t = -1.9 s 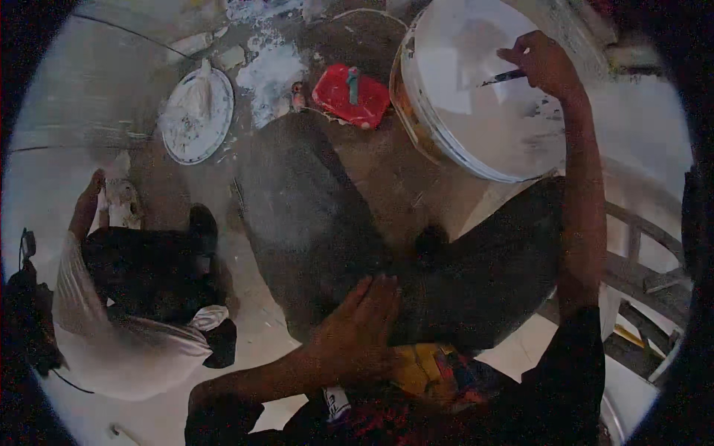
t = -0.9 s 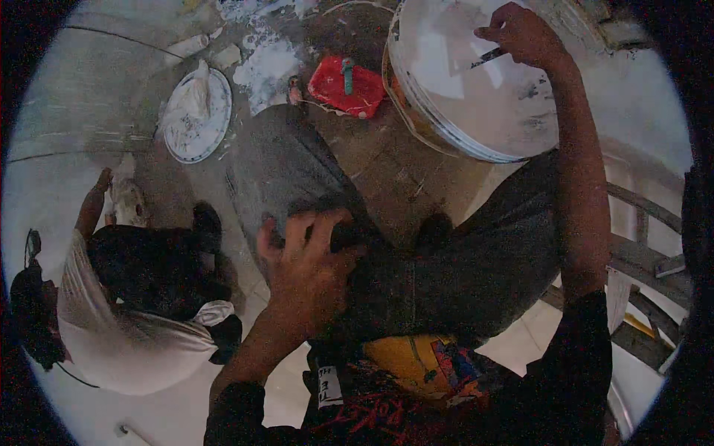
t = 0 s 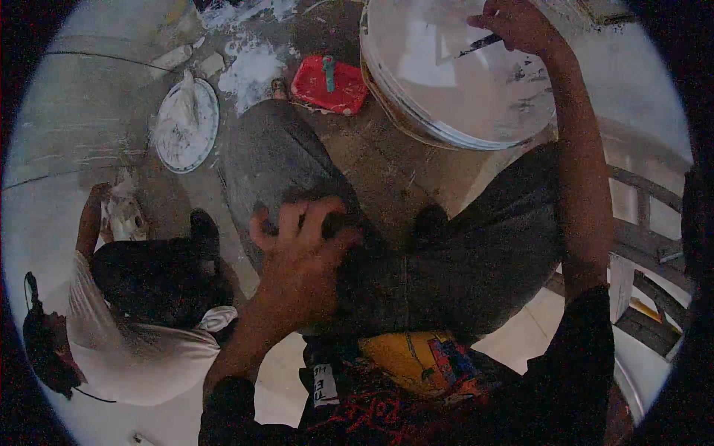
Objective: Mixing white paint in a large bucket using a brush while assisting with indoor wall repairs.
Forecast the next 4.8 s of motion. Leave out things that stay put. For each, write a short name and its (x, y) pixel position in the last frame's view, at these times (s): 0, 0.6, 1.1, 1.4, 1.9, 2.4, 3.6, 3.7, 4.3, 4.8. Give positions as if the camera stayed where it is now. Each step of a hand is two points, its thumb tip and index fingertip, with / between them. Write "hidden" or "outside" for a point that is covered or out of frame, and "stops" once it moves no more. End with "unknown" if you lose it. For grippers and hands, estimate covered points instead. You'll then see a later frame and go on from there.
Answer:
long black-handled paint brush: (469, 50) (470, 48) (469, 48) (468, 46) (479, 43) (452, 56) (463, 50) (466, 46) (491, 87) (507, 100)
left hand: (326, 268)/(351, 239) (326, 261)/(343, 242) (328, 258)/(341, 244) (322, 259)/(333, 244) (333, 269)/(350, 243) (492, 297)/(517, 267) (413, 146)/(419, 115) (425, 151)/(424, 123) (401, 128)/(395, 127) (378, 196)/(393, 204)
right hand: (477, 18)/(498, 24) (478, 23)/(502, 30) (475, 24)/(498, 25) (470, 11)/(500, 28) (463, 9)/(499, 32) (463, 45)/(467, 34) (499, 47)/(499, 39) (495, 41)/(497, 29) (524, 109)/(515, 90) (531, 110)/(532, 105)

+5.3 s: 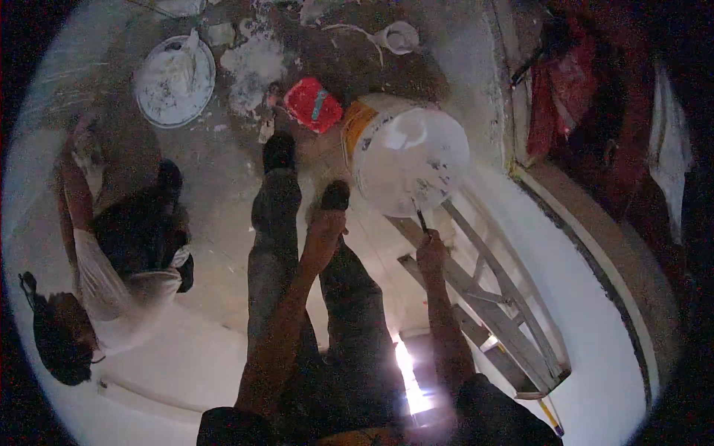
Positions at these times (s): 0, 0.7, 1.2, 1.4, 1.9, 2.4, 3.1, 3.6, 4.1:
long black-handled paint brush: (418, 212) (425, 235) (419, 241) (422, 244) (420, 244) (417, 231) (458, 228) outside outside
left hand: (339, 218)/(344, 220) (335, 302)/(325, 275) (339, 298)/(330, 269) (339, 302)/(327, 272) (339, 302)/(330, 271) (340, 304)/(329, 272) (335, 291)/(331, 261) (293, 285)/(287, 250) (288, 268)/(279, 234)
right hand: (427, 232)/(427, 229) (427, 255)/(430, 249) (425, 266)/(428, 262) (428, 269)/(429, 265) (421, 276)/(427, 268) (420, 271)/(427, 260) (463, 281)/(459, 274) (318, 12)/(328, 15) (300, 0)/(303, 6)

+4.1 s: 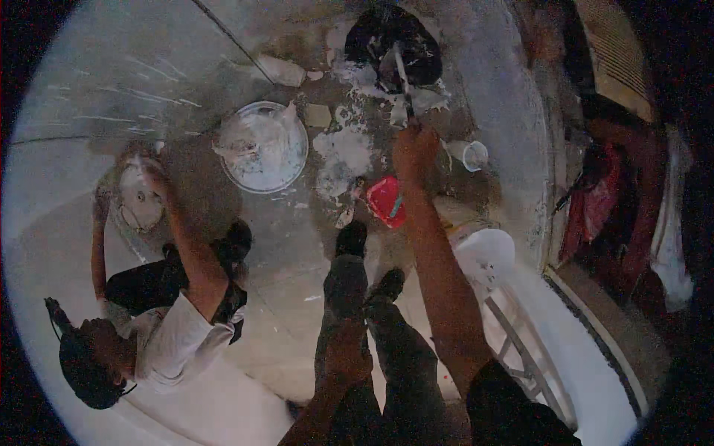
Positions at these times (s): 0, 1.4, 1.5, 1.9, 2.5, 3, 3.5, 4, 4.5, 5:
small white plastic cup: (471, 155) (471, 155) (471, 155) (471, 155) (471, 155) (471, 155) (434, 148) (393, 158) (387, 177) (388, 182)
left hand: (365, 349)/(361, 322) (395, 343)/(387, 338) (352, 353)/(345, 336) (355, 357)/(350, 339) (346, 346)/(343, 330) (361, 348)/(355, 328) (342, 340)/(340, 325) (342, 217)/(336, 219) (362, 175)/(361, 166) (370, 177)/(365, 177)
right hand: (409, 119)/(408, 122) (396, 231)/(392, 225) (363, 227)/(366, 214) (434, 191)/(445, 179) (452, 156)/(486, 136) (462, 166)/(496, 149) (427, 166)/(434, 163) (402, 172)/(409, 167) (388, 186)/(398, 182) (398, 188)/(403, 186)

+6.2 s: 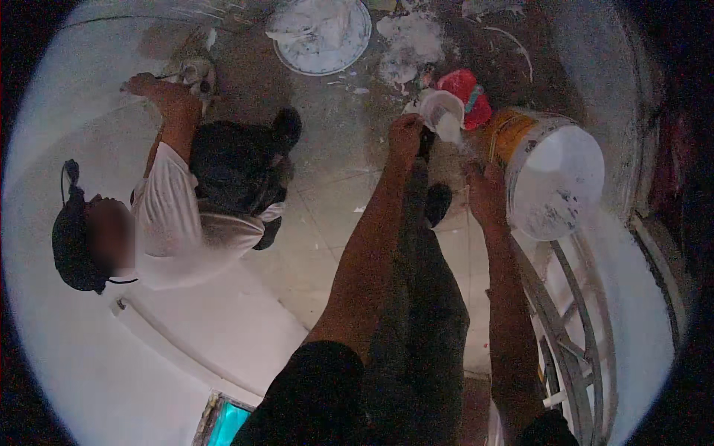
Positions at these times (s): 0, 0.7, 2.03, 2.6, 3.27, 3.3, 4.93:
small white plastic cup: (441, 110) (432, 90) (349, 83) (333, 98) stops
wide paintbrush with teal handle: (455, 138) (468, 104) (407, 104) (454, 194) (465, 185) (468, 183) hidden
large white and yellow paint bucket: (544, 173) (544, 173) (544, 173) (544, 173) (544, 173) (544, 173) (545, 188)
left hand: (420, 113)/(425, 113) (408, 105)/(415, 102) (337, 99)/(341, 99) (317, 115)/(323, 113) (312, 116)/(306, 119) (312, 116)/(302, 119) (492, 184)/(491, 181)
right hand: (466, 166)/(468, 158) (488, 142)/(485, 153) (399, 114)/(419, 102) (440, 214)/(446, 211) (457, 206)/(461, 199) (456, 203)/(460, 196) (568, 226)/(566, 212)

